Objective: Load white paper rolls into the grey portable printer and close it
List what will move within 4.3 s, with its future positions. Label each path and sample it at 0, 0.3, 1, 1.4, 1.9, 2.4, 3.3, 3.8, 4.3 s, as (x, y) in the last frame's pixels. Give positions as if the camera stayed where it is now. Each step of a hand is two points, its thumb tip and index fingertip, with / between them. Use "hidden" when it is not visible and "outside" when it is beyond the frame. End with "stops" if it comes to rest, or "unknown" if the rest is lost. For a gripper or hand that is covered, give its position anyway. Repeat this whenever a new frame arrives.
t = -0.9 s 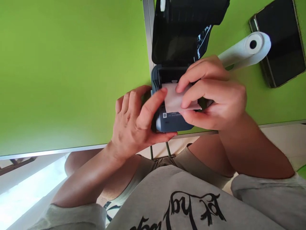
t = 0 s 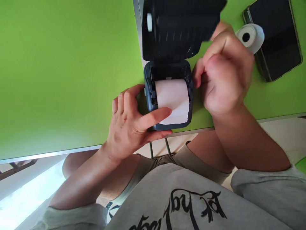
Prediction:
grey portable printer: (169, 80) (169, 93) (169, 92) (169, 93) (169, 94) (169, 93) (169, 94) (170, 94) (169, 79)
white paper roll with wide black core: (172, 99) (175, 112) (266, 57) stops
left hand: (171, 134)/(168, 106) (170, 133)/(168, 105) (173, 134)/(162, 90) (174, 134)/(162, 89) (176, 134)/(151, 78) (174, 136)/(148, 80) (173, 134)/(149, 84) (175, 135)/(148, 81) (175, 133)/(147, 84)

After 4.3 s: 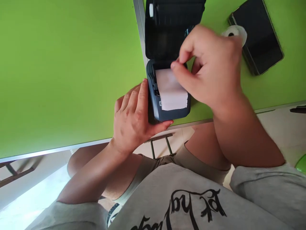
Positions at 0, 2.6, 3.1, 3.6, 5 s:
grey portable printer: (169, 73) (170, 77) (169, 74) (170, 80) (169, 72)
white paper roll with narrow core: (235, 35) (235, 35) (202, 59) (177, 67) (172, 91)
left hand: (176, 123)/(149, 80) (177, 125)/(148, 79) (177, 125)/(146, 79) (176, 125)/(149, 79) (174, 124)/(166, 94)
right hand: (177, 61)/(172, 64) (200, 69)/(213, 29) (193, 70)/(192, 47) (174, 80)/(176, 65) (184, 93)/(180, 88)

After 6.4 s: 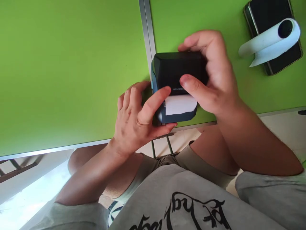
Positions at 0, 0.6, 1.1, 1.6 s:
left hand: (177, 126)/(167, 87) (180, 128)/(166, 82) (181, 128)/(169, 83) (182, 131)/(168, 78)
right hand: (181, 88)/(182, 51) (177, 88)/(177, 62) (185, 79)/(175, 63) (186, 73)/(175, 61)

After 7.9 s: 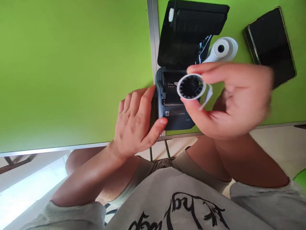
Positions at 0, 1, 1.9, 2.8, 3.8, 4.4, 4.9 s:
grey portable printer: (176, 80) (180, 74) (179, 76) (178, 98) stops
white paper roll with wide black core: (194, 88) (183, 82) (179, 100) (181, 114) stops
left hand: (169, 125)/(157, 88) (172, 125)/(154, 87) (165, 122)/(173, 110) (164, 124)/(173, 114) (164, 120)/(170, 100) (177, 134)/(161, 82) (177, 133)/(160, 90)
right hand: (186, 94)/(183, 81) (184, 87)/(187, 89) (196, 109)/(191, 106) (233, 59)/(228, 82) (181, 90)/(205, 105) (185, 85)/(212, 101) (185, 103)/(219, 96)

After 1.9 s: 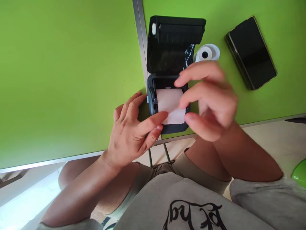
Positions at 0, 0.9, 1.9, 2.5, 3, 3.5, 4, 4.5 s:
grey portable printer: (169, 82) (170, 102) (169, 102) (169, 102) (169, 103) (170, 96) (166, 87) (168, 93)
white paper roll with wide black core: (171, 105) (175, 118) (173, 117) (173, 117) (173, 117) (173, 117) (168, 106) (305, 11)
left hand: (159, 127)/(166, 115) (158, 129)/(167, 118) (158, 125)/(162, 106) (172, 138)/(152, 89) (172, 138)/(151, 96) (171, 134)/(152, 90) (170, 133)/(150, 93) (171, 133)/(151, 91)
right hand: (186, 113)/(181, 110) (215, 65)/(213, 86) (172, 95)/(196, 108) (175, 90)/(203, 104) (176, 107)/(208, 99) (191, 72)/(204, 88) (171, 93)/(169, 93) outside/(281, 24)

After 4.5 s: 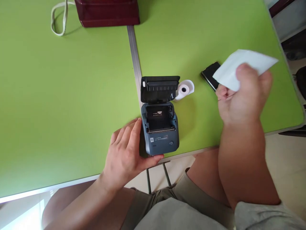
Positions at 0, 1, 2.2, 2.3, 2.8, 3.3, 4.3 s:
grey portable printer: (160, 118) (161, 112) (160, 112) (160, 117) (160, 109) stops
white paper roll with wide black core: (241, 67) (202, 84) stops
white paper roll with narrow core: (184, 90) (184, 90) (177, 106) (167, 111) (162, 117) (163, 125) (164, 127)
left hand: (165, 153)/(146, 117) (167, 155)/(144, 117) (168, 158)/(145, 119) (168, 159)/(145, 119) (168, 158)/(145, 119) (166, 158)/(161, 130) (165, 159)/(160, 136)
right hand: (238, 61)/(233, 71) (197, 100)/(193, 80) (169, 115)/(178, 95) (163, 120)/(173, 101) (164, 121)/(166, 121) (167, 138)/(164, 134) (175, 111)/(177, 88)

